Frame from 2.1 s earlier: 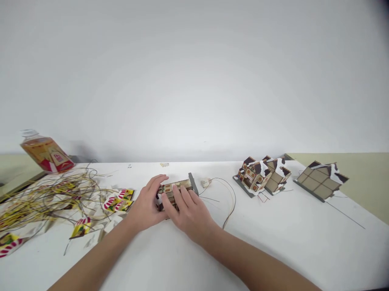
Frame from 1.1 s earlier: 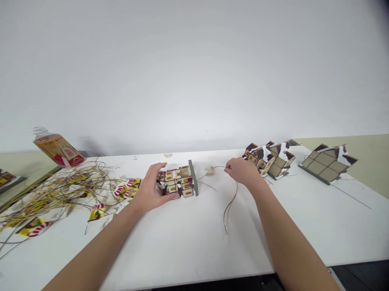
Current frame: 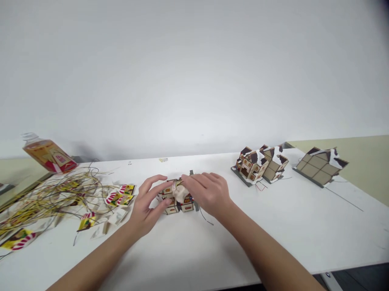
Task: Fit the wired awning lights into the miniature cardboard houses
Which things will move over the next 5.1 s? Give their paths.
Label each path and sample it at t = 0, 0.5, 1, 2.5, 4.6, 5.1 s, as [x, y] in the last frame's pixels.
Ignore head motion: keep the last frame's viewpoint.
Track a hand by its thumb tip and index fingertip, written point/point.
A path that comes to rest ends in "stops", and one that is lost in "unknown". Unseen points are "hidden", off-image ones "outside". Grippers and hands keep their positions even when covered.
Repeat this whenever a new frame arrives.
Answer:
wired striped awning light: [180, 192] [175, 187] [163, 192] [161, 201] [170, 201] [171, 205]
left hand: [166, 196]/[172, 183] [167, 192]/[172, 189] [162, 190]/[167, 188] [163, 189]/[168, 189] [175, 202]/[175, 185] [173, 214]/[180, 190]
right hand: [189, 180]/[184, 178] [194, 177]/[191, 179] [216, 162]/[216, 166] [205, 175]/[198, 171] [237, 174]/[237, 171] unknown

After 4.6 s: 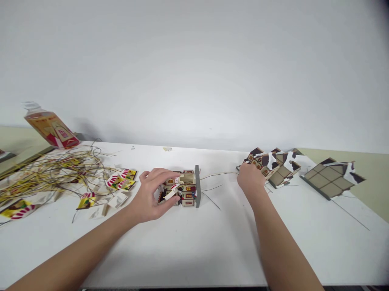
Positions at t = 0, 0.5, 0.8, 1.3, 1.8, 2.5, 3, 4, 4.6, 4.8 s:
wired striped awning light: [173, 192] [174, 197] [176, 198] [178, 190] [175, 183] [182, 177] [183, 175] [186, 176] stops
left hand: [178, 194]/[180, 177] [175, 206]/[185, 183] [172, 204]/[185, 189] [183, 196]/[181, 180] [181, 189]/[175, 177] [183, 192]/[175, 176] [182, 190]/[177, 175] [183, 195]/[183, 177] stops

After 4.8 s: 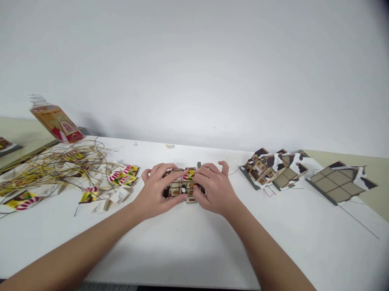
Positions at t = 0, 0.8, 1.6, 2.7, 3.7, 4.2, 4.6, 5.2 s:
miniature cardboard house with snowy roof: [184, 186] [181, 187] [182, 187] outside hidden hidden hidden hidden
wired striped awning light: [188, 175] [187, 175] [186, 176] outside hidden hidden hidden hidden
left hand: [186, 193]/[185, 175] [181, 200]/[182, 170] [176, 205]/[182, 165] outside unknown
right hand: [199, 184]/[197, 186] [190, 195]/[194, 170] [188, 204]/[197, 183] [201, 193]/[204, 175] [202, 183]/[204, 177] [203, 184]/[206, 177] [204, 182]/[207, 176] [204, 180]/[208, 176]

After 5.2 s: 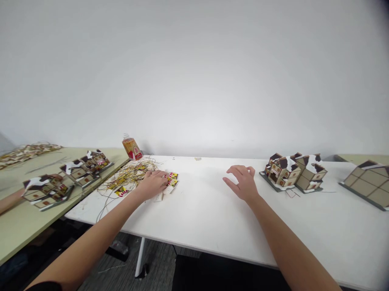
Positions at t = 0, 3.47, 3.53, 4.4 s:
miniature cardboard house with snowy roof: [311, 174] [217, 171] [215, 172] [211, 176]
right hand: [226, 176]/[228, 174] [217, 176]/[211, 168] [214, 177]/[210, 169] [215, 178]/[223, 180]

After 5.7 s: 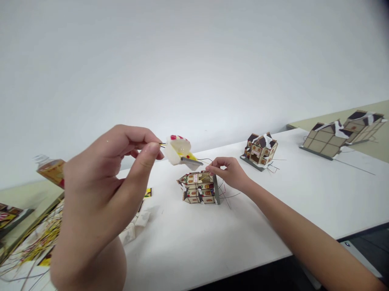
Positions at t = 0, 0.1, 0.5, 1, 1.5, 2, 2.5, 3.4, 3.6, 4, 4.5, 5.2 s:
wired striped awning light: [181, 151] [181, 152] [185, 158] [191, 162] [191, 164] [190, 165] [190, 167] [189, 172] [189, 172] [191, 174] [201, 178] [208, 176]
left hand: [156, 148]/[158, 149] [159, 150]/[161, 150] [165, 159]/[167, 159] [172, 162]/[173, 164] [174, 164]/[174, 166] [174, 164]/[173, 167] [174, 167]/[172, 170] [173, 169]/[170, 176] [175, 168]/[171, 175] [176, 167]/[171, 177] [188, 169]/[186, 178] [197, 168]/[194, 177]
right hand: [207, 167]/[212, 174] [206, 167]/[211, 174] [202, 173]/[206, 177] [214, 170]/[214, 165] [214, 167]/[214, 169] [214, 169]/[211, 171] [224, 175]/[220, 173] [212, 194]/[197, 186] [211, 195]/[200, 192] [212, 197]/[204, 197] [229, 181]/[229, 184] [223, 181]/[220, 173]

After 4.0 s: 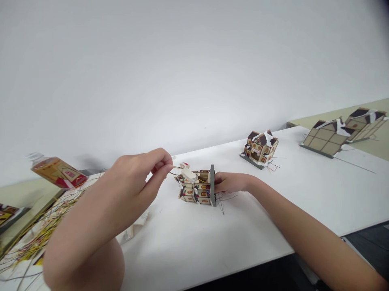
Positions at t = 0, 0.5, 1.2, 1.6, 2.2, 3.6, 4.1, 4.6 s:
wired striped awning light: [188, 173] [200, 177] [206, 175] [205, 172] [205, 169] [201, 176] stops
left hand: [172, 166]/[167, 176] [186, 168]/[183, 178] [195, 167]/[192, 176] [197, 165]/[194, 174] [195, 174]/[188, 186] [197, 178]/[199, 176] [200, 176]/[200, 177] [200, 175]/[199, 179]
right hand: [210, 196]/[202, 196] [228, 180]/[228, 183] [222, 180]/[219, 171] [210, 177]/[213, 183] [206, 172]/[209, 166] [207, 177]/[208, 174] [207, 177]/[207, 174] [216, 175]/[207, 174]

